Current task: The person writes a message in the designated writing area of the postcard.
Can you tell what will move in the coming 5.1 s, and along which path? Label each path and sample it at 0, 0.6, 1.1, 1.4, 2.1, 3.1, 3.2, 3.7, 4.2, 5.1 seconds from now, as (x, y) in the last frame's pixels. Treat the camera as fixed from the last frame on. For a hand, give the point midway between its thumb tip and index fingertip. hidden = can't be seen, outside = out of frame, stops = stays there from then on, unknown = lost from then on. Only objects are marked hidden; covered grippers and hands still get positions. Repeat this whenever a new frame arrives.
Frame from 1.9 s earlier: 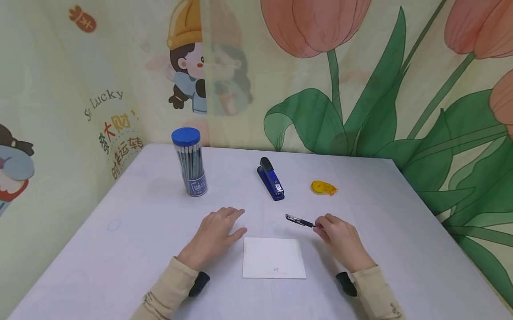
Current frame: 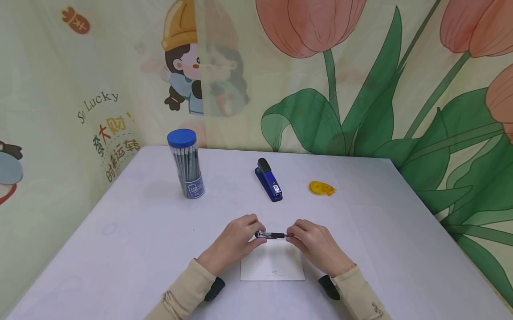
clear gel pen with black grip: (285, 236) (285, 236) (286, 236) (286, 234) (289, 230) (296, 236) (296, 236) (298, 236) (306, 233) (308, 232)
clear pen cap with black clip: (264, 235) (263, 235) (263, 235) (262, 234) (264, 231) (267, 236) (267, 236) (267, 236) (261, 232) (234, 219)
left hand: (264, 238) (264, 239) (264, 239) (263, 238) (265, 236) (271, 241) (271, 241) (270, 241) (262, 236) (233, 221)
right hand: (286, 240) (285, 241) (287, 239) (290, 233) (294, 227) (286, 234) (286, 234) (287, 234) (292, 231) (295, 230)

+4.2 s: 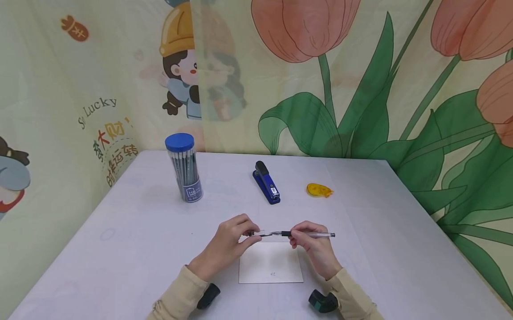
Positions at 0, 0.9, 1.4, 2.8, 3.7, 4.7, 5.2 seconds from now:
clear pen cap with black clip: (259, 234) (232, 222) (222, 219) (217, 224) stops
left hand: (259, 238) (231, 223) (221, 221) (215, 227) (215, 230) (220, 228) (235, 240)

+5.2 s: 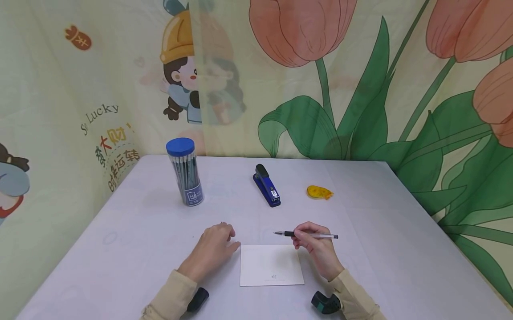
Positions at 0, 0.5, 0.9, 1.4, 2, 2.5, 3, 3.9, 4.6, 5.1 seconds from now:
clear gel pen with black grip: (306, 235) (306, 235) (306, 235) (306, 235) (310, 237) (301, 239) (295, 237) (283, 238) (281, 239) (278, 241)
left hand: (235, 242) (241, 255) (242, 264) (242, 266) (249, 265) stops
right hand: (293, 232) (293, 232) (293, 232) (292, 231) (290, 236) (278, 239) (273, 242) (263, 244) (262, 246) (260, 247)

